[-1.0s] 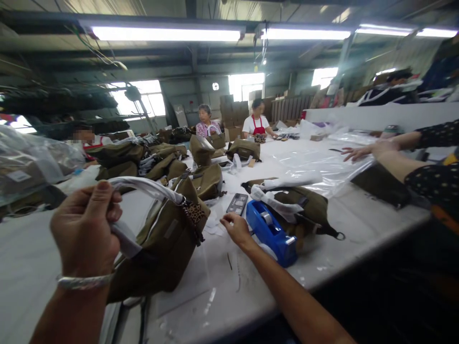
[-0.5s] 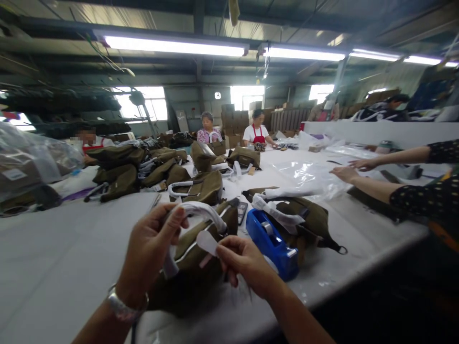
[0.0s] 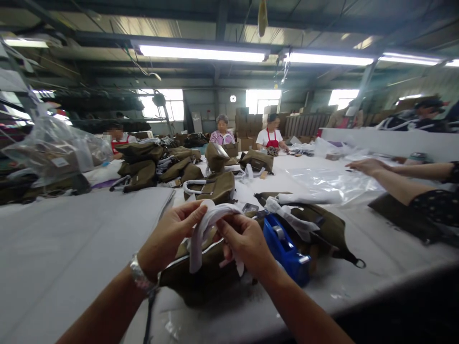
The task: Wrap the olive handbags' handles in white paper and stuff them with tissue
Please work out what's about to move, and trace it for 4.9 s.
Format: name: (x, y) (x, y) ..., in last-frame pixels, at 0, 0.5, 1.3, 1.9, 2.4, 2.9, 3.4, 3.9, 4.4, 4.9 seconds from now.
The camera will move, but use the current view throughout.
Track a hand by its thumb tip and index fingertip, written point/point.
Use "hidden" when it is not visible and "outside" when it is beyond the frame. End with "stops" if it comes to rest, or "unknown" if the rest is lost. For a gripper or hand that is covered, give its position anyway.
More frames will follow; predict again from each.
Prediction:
olive handbag with leopard charm: (204, 270) (202, 275) (202, 275) (202, 274) (213, 265) (213, 246) (193, 252) (192, 255) (192, 255) (199, 244)
white serrated paper strip: (219, 218) (234, 217) (220, 208) (219, 201) (234, 247) (198, 193) (190, 242) stops
left hand: (210, 205)/(214, 203) (219, 197)/(216, 194) (217, 206)/(222, 198) (225, 196)/(217, 182) (233, 215)/(232, 207) (204, 201)/(208, 185) (216, 254)/(232, 254) (235, 289)/(246, 279) (230, 285)/(231, 282) (230, 263)/(216, 247)
right hand: (216, 220)/(213, 227) (232, 229)/(226, 213) (220, 206)/(219, 214) (226, 208)/(213, 207) (258, 224)/(245, 217) (272, 259)/(265, 255) (254, 280)/(251, 283) (250, 280)/(248, 279) (245, 294)/(236, 273) (253, 259)/(249, 257)

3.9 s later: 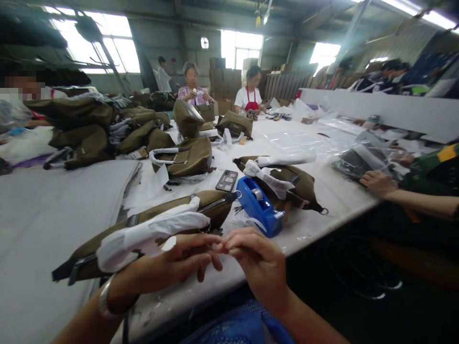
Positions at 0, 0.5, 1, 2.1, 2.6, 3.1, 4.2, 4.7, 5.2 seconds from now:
olive handbag with leopard charm: (147, 239) (147, 239) (162, 222) (158, 224) (156, 227) (155, 226) (157, 225) (157, 227) (158, 224)
left hand: (212, 258)/(224, 245) (207, 254)/(208, 250) (206, 233)/(190, 220) (206, 226)/(202, 224) (204, 227)/(201, 225) (197, 225)/(195, 221) (196, 229)/(195, 218) (206, 226)/(206, 229) (202, 227)/(202, 231)
right hand: (227, 250)/(225, 251) (223, 260)/(212, 245) (231, 224)/(226, 224) (215, 228)/(213, 230) (234, 212)/(227, 210) (227, 213)/(220, 210) (211, 218)/(213, 222) (212, 220)/(212, 222) (210, 218)/(206, 222)

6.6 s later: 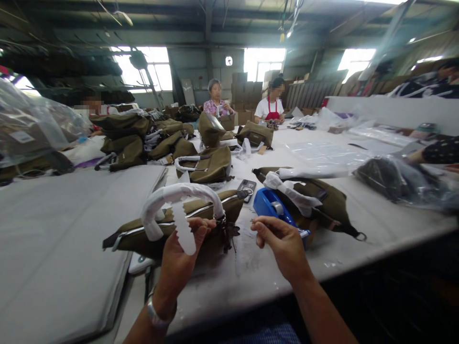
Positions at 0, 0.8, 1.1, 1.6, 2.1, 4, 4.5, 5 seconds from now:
olive handbag with leopard charm: (178, 229) (171, 234) (169, 234) (170, 230) (170, 231) hidden hidden (187, 212)
brown barcode hang tag: hidden hidden hidden hidden hidden (284, 193) (298, 202) (307, 203)
left hand: (207, 226)/(207, 226) (222, 231)/(222, 227) (223, 232)/(223, 224) (222, 230)/(218, 227) (216, 228)/(216, 220) unknown
right hand: (255, 225)/(253, 223) (229, 229)/(230, 224) (229, 230)/(226, 227) (231, 230)/(221, 230) (264, 216)/(265, 198) (285, 206)/(285, 207) (299, 202)/(302, 199) (307, 199)/(311, 195)

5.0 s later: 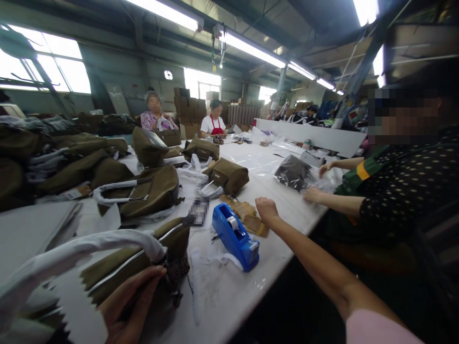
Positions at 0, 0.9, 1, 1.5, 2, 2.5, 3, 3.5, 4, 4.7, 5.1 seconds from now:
olive handbag with leopard charm: (108, 282) outside outside outside (81, 342) (97, 319) (103, 311) stops
brown barcode hang tag: (255, 212) (228, 258) (223, 267) outside outside outside outside outside outside outside outside
left hand: (153, 286)/(156, 272) (182, 326)/(192, 315) (169, 336)/(179, 336) (138, 338)/outside outside outside/(50, 322) outside outside outside outside outside
right hand: (254, 209)/(257, 204) (215, 267)/(212, 270) (219, 261)/(216, 262) (149, 334)/(146, 335) (113, 327)/(110, 332) (69, 326)/(64, 325) outside/(104, 340) outside outside outside outside/(83, 343)

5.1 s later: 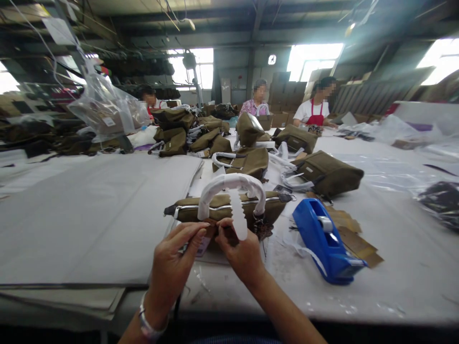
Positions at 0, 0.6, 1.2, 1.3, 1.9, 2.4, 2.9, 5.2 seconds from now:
olive handbag with leopard charm: (228, 218) (228, 218) (228, 218) (228, 218) (228, 218) (228, 218) (228, 218) (283, 179)
brown barcode hang tag: (204, 242) (214, 240) (215, 240) (215, 241) (216, 241) (215, 240) (339, 176) (339, 176)
left hand: (204, 233)/(209, 227) (209, 233)/(211, 231) (208, 234)/(211, 233) (207, 234)/(210, 233) (210, 234)/(211, 234) (209, 232)/(209, 227) (197, 210)/(195, 200) (245, 196)/(227, 177)
right hand: (221, 230)/(219, 228) (219, 232)/(218, 228) (218, 232)/(218, 229) (218, 232)/(218, 230) (218, 233)/(217, 231) (223, 234)/(219, 228) (260, 205)/(270, 185) (353, 168)/(360, 150)

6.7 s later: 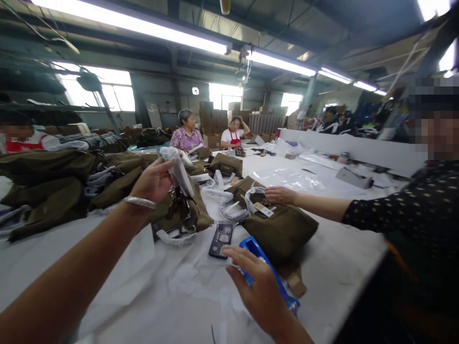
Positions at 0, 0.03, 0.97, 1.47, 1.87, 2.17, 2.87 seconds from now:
olive handbag with leopard charm: (281, 229) (281, 229) (274, 228) (287, 218) (229, 269) outside outside
olive handbag with wrapped handles: (179, 203) (180, 203) (54, 329) stops
right hand: (230, 267)/(221, 255) (228, 269)/(220, 256) (297, 210)/(300, 212) (322, 206)/(322, 207) (289, 247)/(286, 241) (226, 303)/(240, 265) (216, 296)/(217, 286)

